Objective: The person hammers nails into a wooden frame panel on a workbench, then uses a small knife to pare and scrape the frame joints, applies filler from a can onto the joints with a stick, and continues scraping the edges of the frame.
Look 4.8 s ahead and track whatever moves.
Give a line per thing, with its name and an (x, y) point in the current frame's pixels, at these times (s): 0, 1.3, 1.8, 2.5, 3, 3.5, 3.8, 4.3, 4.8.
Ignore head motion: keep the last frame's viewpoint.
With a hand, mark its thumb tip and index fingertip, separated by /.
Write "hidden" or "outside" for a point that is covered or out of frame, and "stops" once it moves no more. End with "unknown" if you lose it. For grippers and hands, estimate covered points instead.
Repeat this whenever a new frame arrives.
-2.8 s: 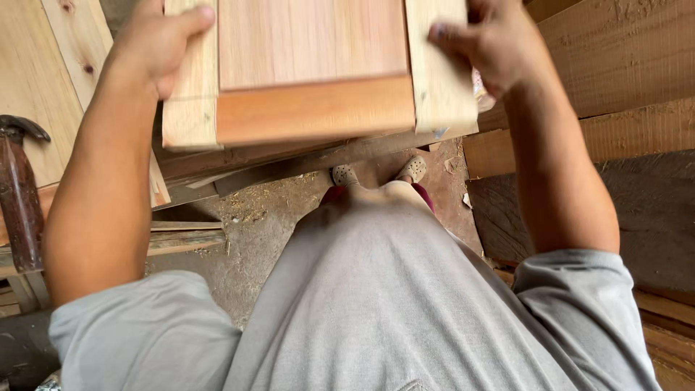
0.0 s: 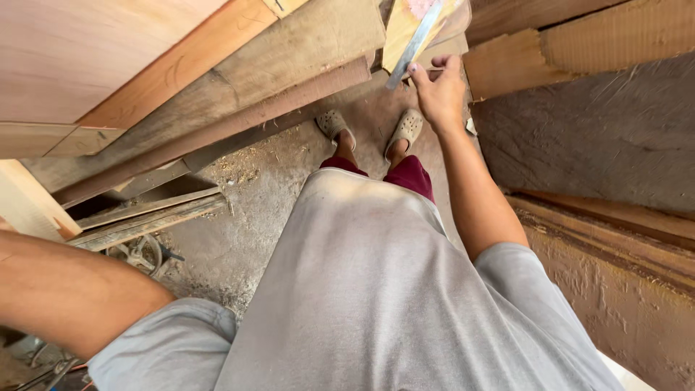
wooden framed door panel: hidden hidden hidden hidden outside (168, 34) (216, 65) (248, 93) (257, 113)
small metal knife: (415, 46) hidden outside outside outside outside outside outside (387, 182)

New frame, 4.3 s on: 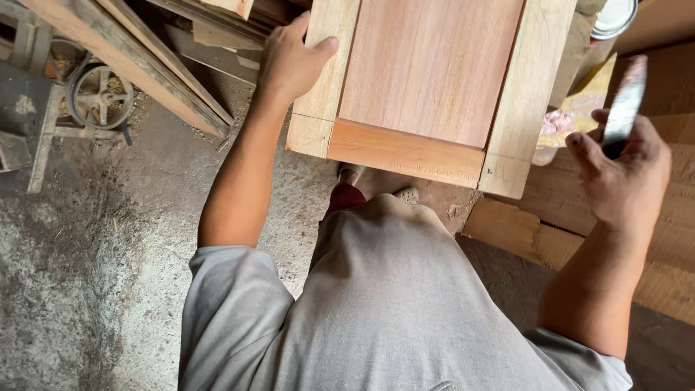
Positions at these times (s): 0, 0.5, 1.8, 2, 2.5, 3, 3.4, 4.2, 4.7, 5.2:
wooden framed door panel: (426, 71) (424, 83) (428, 89) (425, 86) (408, 93) (405, 95) (399, 92) (397, 96) (399, 99) (403, 97)
small metal knife: (624, 109) (470, 187) (354, 170) (363, 152) (498, 235) (463, 223) (457, 202) (432, 215) (443, 217) (483, 213)
left hand: (337, 39)/(318, 11) (356, 82)/(329, 11) (341, 58)/(329, 11) (339, 56)/(329, 7) (386, 195)/(395, 142) (408, 173)/(430, 151) (413, 162)/(435, 138) (407, 160)/(431, 138) (405, 163)/(429, 139) (410, 166)/(432, 142)
right hand: (580, 133)/(598, 123) (478, 213)/(482, 190) (381, 183)/(376, 159) (376, 174)/(374, 146) (507, 261)/(515, 240) (469, 250)/(480, 229) (439, 229)/(466, 212) (429, 234)/(437, 215) (444, 247)/(452, 223) (483, 253)/(492, 231)

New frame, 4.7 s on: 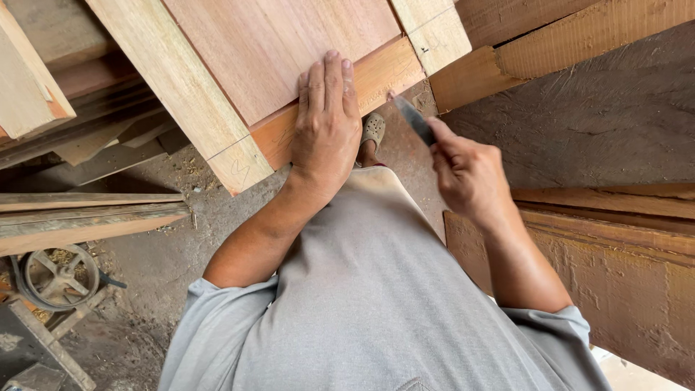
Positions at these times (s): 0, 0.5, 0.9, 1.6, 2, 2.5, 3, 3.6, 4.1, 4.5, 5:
wooden framed door panel: (282, 49) (284, 43) (287, 45) (293, 39) (297, 44) (298, 48) (300, 51) (285, 46) (283, 51) (280, 49) (292, 52)
small metal knife: (414, 119) (446, 84) (434, 67) (435, 52) (434, 76) (428, 60) (428, 67) (439, 85) (442, 110) (445, 93) (446, 93)
left hand: (341, 103)/(341, 61) (347, 101)/(347, 62) (348, 103)/(350, 64) (354, 99)/(352, 57) (354, 96)/(356, 59) (354, 98)/(352, 57) (351, 98)/(355, 61) (346, 103)/(350, 65) (343, 105)/(348, 68) (343, 102)/(349, 68) (343, 99)/(351, 64)
right hand: (436, 145)/(426, 118) (475, 120)/(466, 94) (462, 106)/(451, 86) (469, 88)/(453, 64) (463, 99)/(456, 89) (454, 102)/(445, 78) (453, 108)/(450, 86) (468, 131)/(457, 102) (463, 147)/(456, 118) (470, 129)/(461, 112) (470, 125)/(462, 109)

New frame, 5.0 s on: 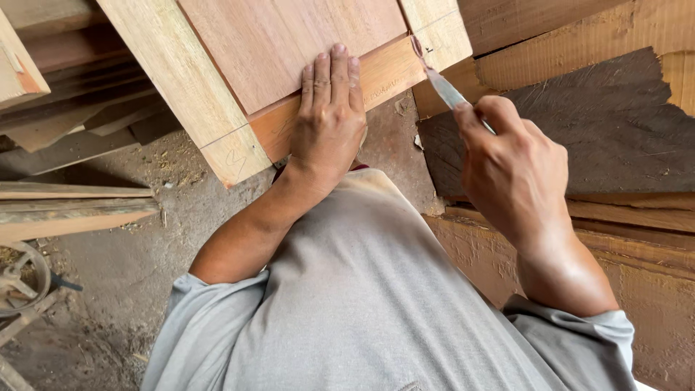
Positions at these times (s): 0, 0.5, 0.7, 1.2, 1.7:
small metal knife: (448, 93) (436, 59) (433, 58) (470, 65) (457, 26)
right hand: (470, 126)/(462, 111) (467, 92)/(455, 77) (460, 89)/(451, 78) (506, 92)/(491, 81) (505, 11)/(486, 15)

